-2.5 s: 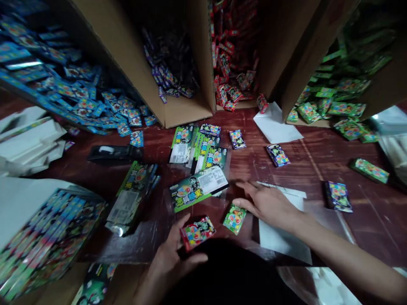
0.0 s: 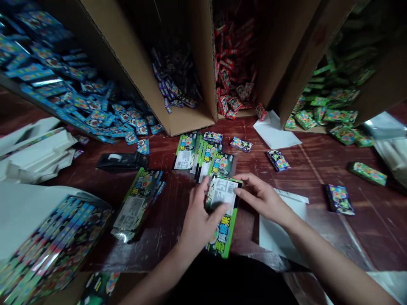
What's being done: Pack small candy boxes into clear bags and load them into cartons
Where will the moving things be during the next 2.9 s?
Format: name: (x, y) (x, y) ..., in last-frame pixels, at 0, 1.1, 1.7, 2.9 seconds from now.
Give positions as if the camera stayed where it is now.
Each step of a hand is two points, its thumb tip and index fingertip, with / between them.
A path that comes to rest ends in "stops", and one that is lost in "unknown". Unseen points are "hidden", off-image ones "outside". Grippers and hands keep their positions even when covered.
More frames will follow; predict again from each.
clear bag with green printed card: (222, 215) (218, 226) (213, 229) (237, 235)
left hand: (224, 205)/(207, 177) (206, 192)/(209, 191) (211, 193)/(211, 193) (277, 197)/(279, 201)
right hand: (237, 193)/(233, 181) (230, 200)/(226, 189) (234, 197)/(230, 195) (291, 187)/(289, 172)

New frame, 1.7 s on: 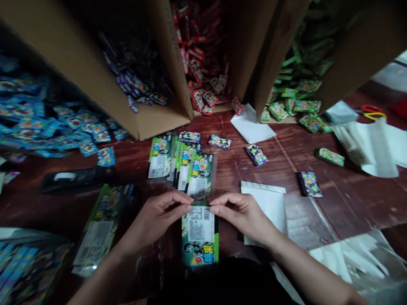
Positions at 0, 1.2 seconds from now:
clear bag with green printed card: (200, 236) (244, 223)
left hand: (190, 207)/(191, 207) (258, 197)/(260, 200)
right hand: (214, 210)/(211, 207) (270, 184)/(267, 170)

